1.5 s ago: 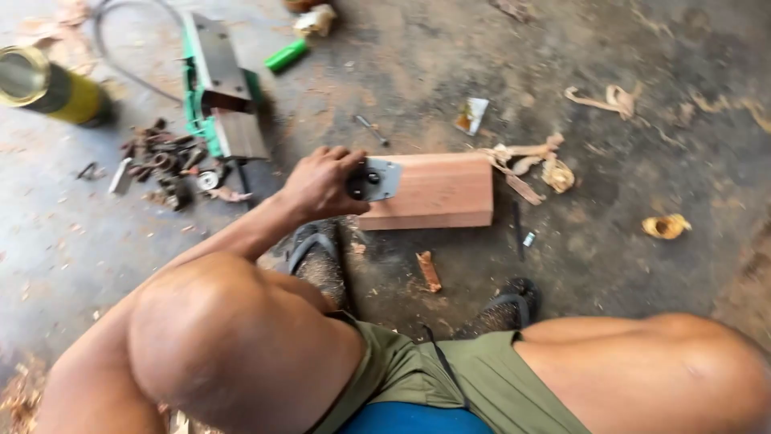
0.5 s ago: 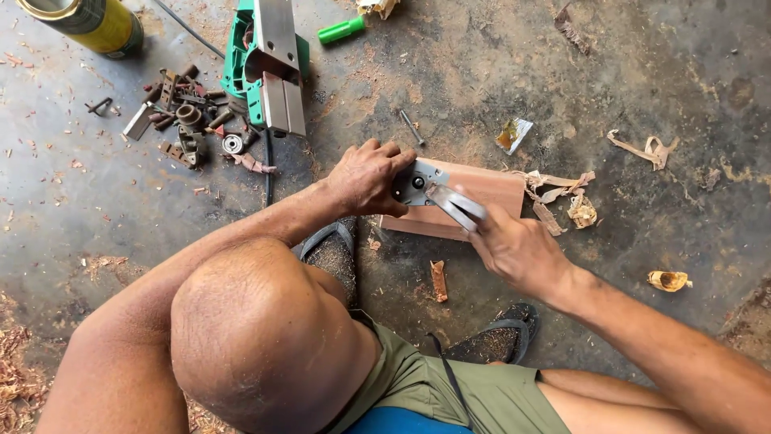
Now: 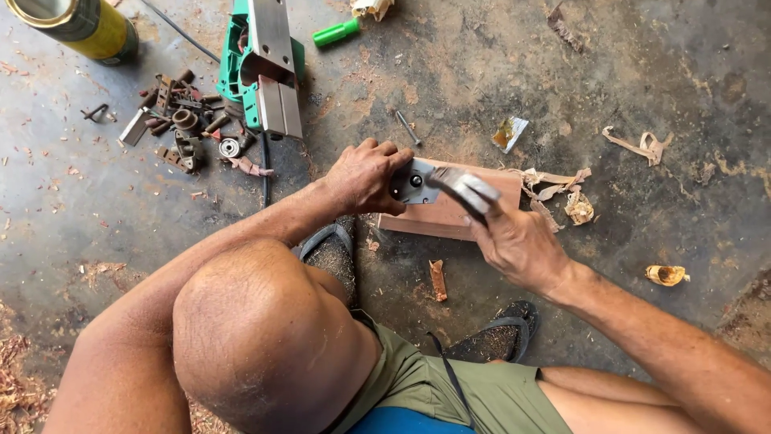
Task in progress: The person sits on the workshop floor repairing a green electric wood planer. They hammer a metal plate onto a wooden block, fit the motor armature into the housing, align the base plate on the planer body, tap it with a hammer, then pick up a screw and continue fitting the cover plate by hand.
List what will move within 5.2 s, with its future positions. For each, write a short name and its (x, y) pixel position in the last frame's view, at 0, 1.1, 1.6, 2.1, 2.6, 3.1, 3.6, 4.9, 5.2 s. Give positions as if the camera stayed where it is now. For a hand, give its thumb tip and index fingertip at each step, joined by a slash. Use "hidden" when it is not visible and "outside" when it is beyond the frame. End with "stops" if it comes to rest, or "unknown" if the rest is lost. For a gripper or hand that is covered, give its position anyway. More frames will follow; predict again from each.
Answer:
claw hammer: (472, 200) (466, 196) (452, 183) (450, 182) (437, 193) (442, 183) (435, 186) (465, 187) (464, 186)
left hand: (395, 211)/(408, 156) (400, 208)/(391, 153) (399, 209)/(388, 162) (400, 209)/(387, 164) (397, 209)/(389, 160) (401, 205)/(397, 135) (396, 208)/(399, 137) (403, 206)/(404, 142) (403, 209)/(403, 145)
right hand: (470, 226)/(466, 179) (466, 219)/(464, 171) (450, 202)/(451, 167) (446, 202)/(451, 167) (437, 209)/(439, 180) (445, 203)/(446, 168) (441, 208)/(442, 179) (464, 209)/(469, 169) (463, 204)/(470, 164)

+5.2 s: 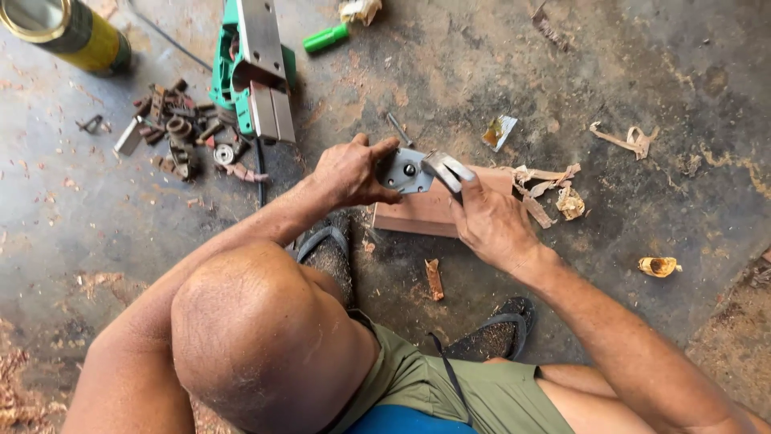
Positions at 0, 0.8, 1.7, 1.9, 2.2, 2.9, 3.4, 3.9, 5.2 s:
grey metal plate with motor armature and cutter drum: (405, 174) (378, 183) (411, 189) (409, 190) (410, 188) (411, 191) (393, 175) (401, 193) (402, 191)
claw hammer: (455, 181) (470, 214) (495, 221) (495, 221) (495, 221) (495, 221) (472, 217) (484, 196) (441, 189)
left hand: (396, 205)/(395, 142) (366, 173)/(372, 171) (396, 182)/(433, 226) (395, 185)/(434, 226) (397, 188)/(432, 233) (385, 163)/(431, 202) (387, 207)/(376, 149) (380, 220)/(382, 163) (378, 217)/(383, 163)
right hand: (456, 198)/(461, 158) (472, 234)/(477, 200) (453, 135)/(452, 127) (450, 136)/(451, 129) (451, 137)/(452, 134) (453, 138)/(460, 128) (448, 209)/(457, 199) (474, 211)/(480, 208) (441, 207)/(451, 184)

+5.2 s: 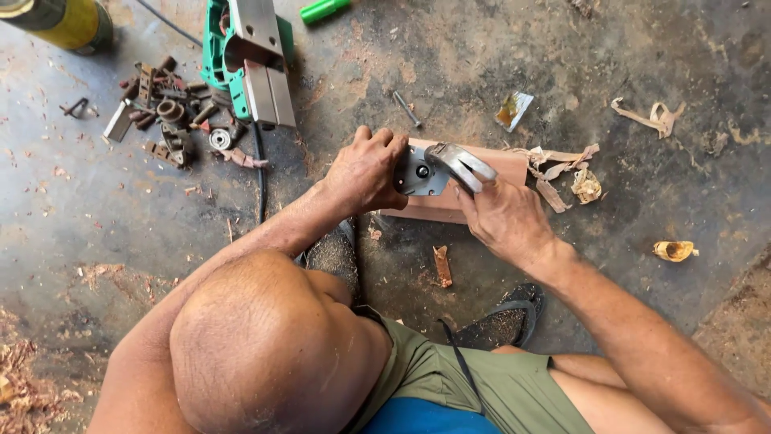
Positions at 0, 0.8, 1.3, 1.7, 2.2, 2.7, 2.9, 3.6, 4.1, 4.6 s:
grey metal plate with motor armature and cutter drum: (419, 175) (417, 175) (415, 177) (414, 176) (414, 181) (416, 166) (416, 162) (416, 164) (384, 167) (393, 179)
claw hammer: (466, 174) (469, 181) (460, 183) (454, 183) (438, 186) (478, 177) (485, 179) (460, 182) (508, 231) (510, 254)
left hand: (395, 203)/(399, 146) (393, 207)/(397, 147) (391, 206)/(397, 142) (390, 207)/(396, 150) (389, 204)/(394, 149) (401, 197)/(387, 149) (402, 195)/(386, 146) (400, 196)/(389, 144) (360, 150)/(374, 161) (368, 164)/(385, 166)
right hand: (464, 191)/(474, 167) (467, 198)/(476, 159) (458, 196)/(463, 169) (461, 200)/(463, 164) (448, 198)/(451, 168) (465, 181)/(472, 168) (471, 183)/(482, 169) (462, 197)/(466, 163) (493, 241)/(494, 211) (481, 205)/(496, 203)

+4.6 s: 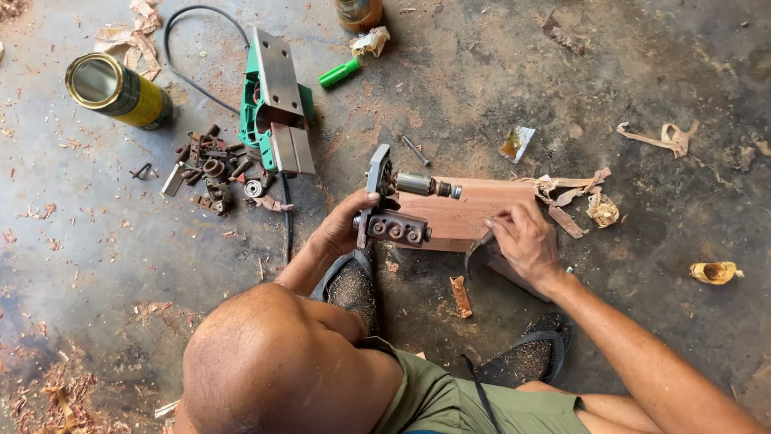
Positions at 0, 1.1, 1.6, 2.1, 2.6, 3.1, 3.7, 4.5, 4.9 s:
grey metal plate with motor armature and cutter drum: (398, 206) (414, 229) (418, 236) (412, 220) (414, 218) (421, 220) (414, 209) stops
left hand: (373, 194)/(390, 195) (394, 216)/(410, 213) (401, 222)/(416, 212) (389, 204)/(407, 212) (392, 202)/(412, 210) (400, 208)/(425, 223) (393, 202)/(421, 218) (394, 206)/(419, 220) (390, 207)/(430, 216)
right hand: (488, 228)/(504, 225) (443, 226)/(448, 207) (469, 198)/(468, 187) (448, 222)/(452, 192) (440, 226)/(448, 195) (467, 200)/(468, 182) (458, 210)/(452, 205) (458, 209)/(458, 220) (454, 237)/(441, 213)

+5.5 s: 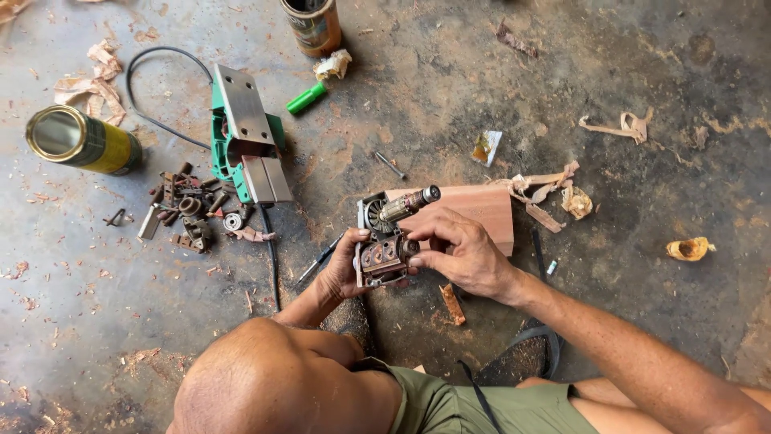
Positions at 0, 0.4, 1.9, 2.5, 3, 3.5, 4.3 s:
left hand: (366, 231)/(407, 235) (370, 236)/(409, 238) (372, 239)/(397, 237) (367, 234)/(397, 229) (381, 240)/(410, 232) stops
right hand: (417, 263)/(416, 242) (418, 266)/(426, 250) (439, 243)/(442, 240) (426, 253)/(431, 246) (396, 290)/(398, 266) (398, 287)/(389, 259) (396, 292)/(396, 263)

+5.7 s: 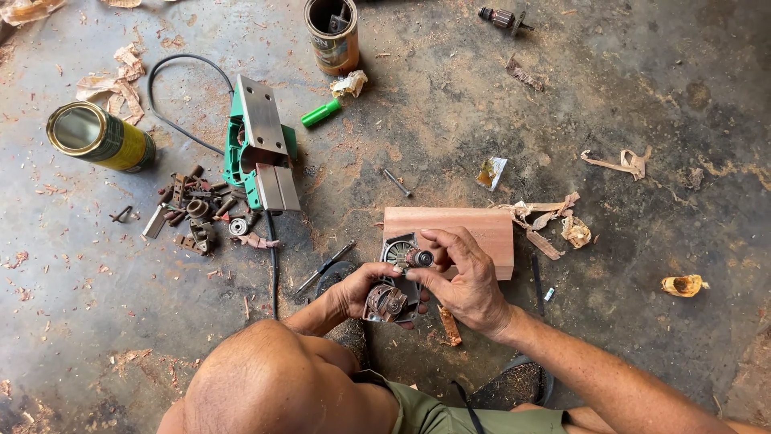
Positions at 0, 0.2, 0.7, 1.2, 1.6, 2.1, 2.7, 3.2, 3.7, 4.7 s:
grey metal plate with motor armature and cutter drum: (396, 280) (394, 281) (391, 262) (391, 255) (396, 258) (397, 259) (403, 276) (408, 279) (406, 283) (427, 254)
left hand: (397, 269)/(424, 280) (398, 269)/(426, 279) (391, 257)/(409, 271) (386, 247)/(400, 257) (392, 253)/(398, 246) (393, 254)/(393, 246) (408, 282)/(400, 243) (403, 274)/(408, 263) (394, 260)/(410, 273) (405, 232)/(403, 228)
right hand: (415, 276)/(423, 235) (420, 273)/(419, 238) (431, 248)/(435, 212) (430, 281)/(422, 264) (434, 271)/(438, 290) (440, 264)/(446, 284) (432, 273)/(430, 252) (435, 259)/(433, 245) (440, 245)/(444, 230) (427, 217)/(395, 215)

